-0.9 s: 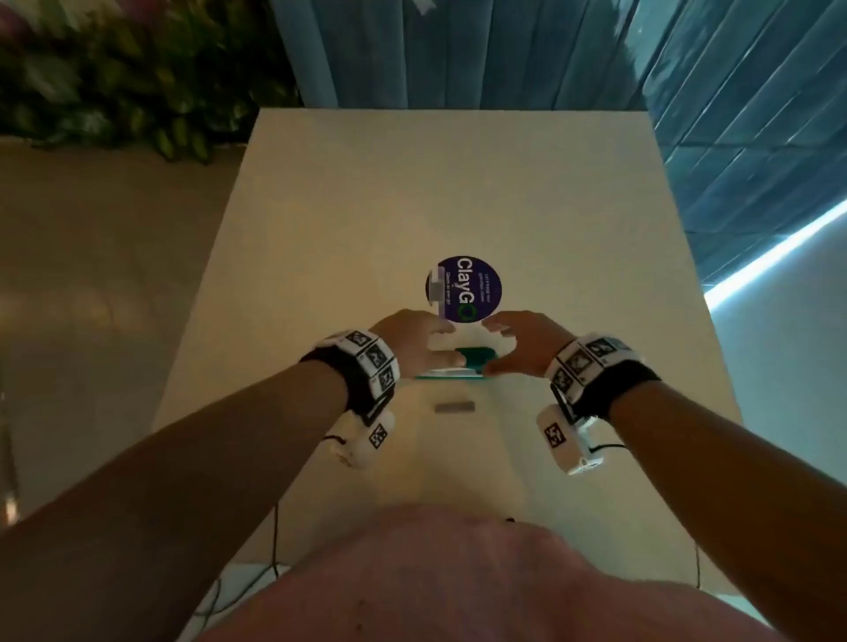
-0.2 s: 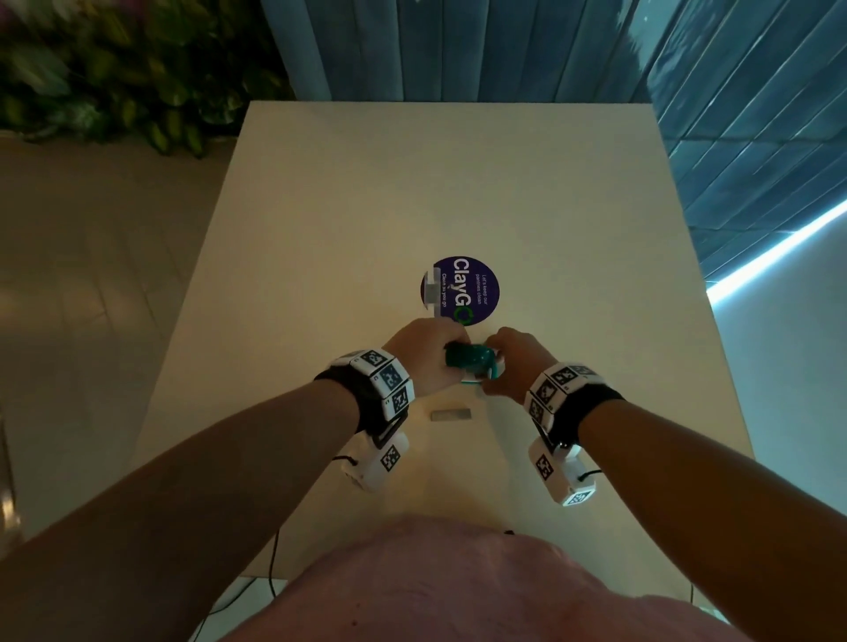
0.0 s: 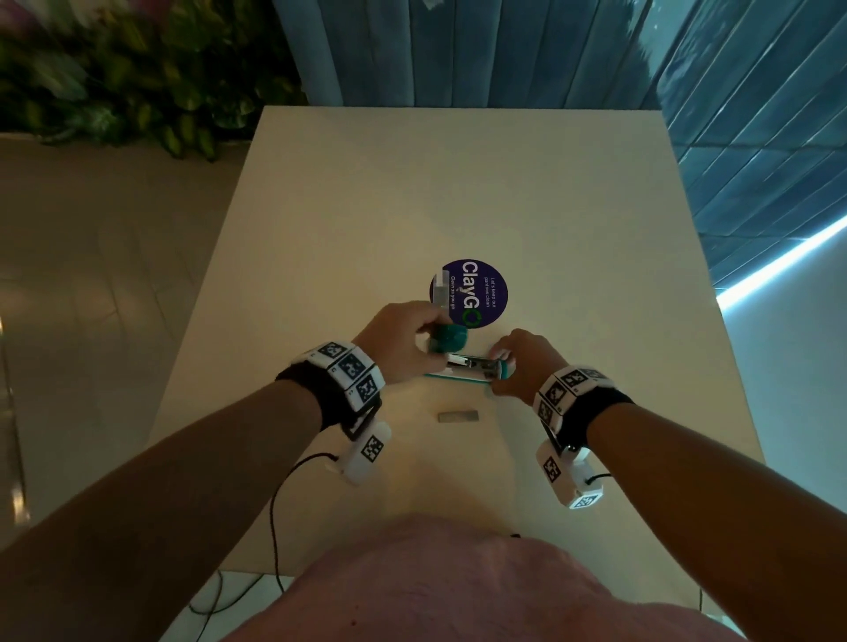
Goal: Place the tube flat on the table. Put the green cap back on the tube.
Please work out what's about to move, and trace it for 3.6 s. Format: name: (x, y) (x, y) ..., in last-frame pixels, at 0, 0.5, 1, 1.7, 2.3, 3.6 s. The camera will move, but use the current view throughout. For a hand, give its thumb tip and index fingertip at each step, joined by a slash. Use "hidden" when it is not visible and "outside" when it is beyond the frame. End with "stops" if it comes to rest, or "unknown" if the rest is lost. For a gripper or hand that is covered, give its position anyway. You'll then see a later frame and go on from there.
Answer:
green and white stapler: (463, 359) (431, 367) (428, 367) (423, 366) (419, 366) (441, 367)
left hand: (444, 361)/(450, 332) (364, 376)/(365, 361) (367, 376)/(368, 360) (364, 377)/(369, 362) (365, 377)/(369, 362) (377, 361)/(381, 331)
right hand: (492, 386)/(491, 361) (492, 388)/(491, 360) (446, 438)/(432, 404) (460, 354)/(452, 355) (458, 360)/(453, 363) (488, 386)/(486, 362)

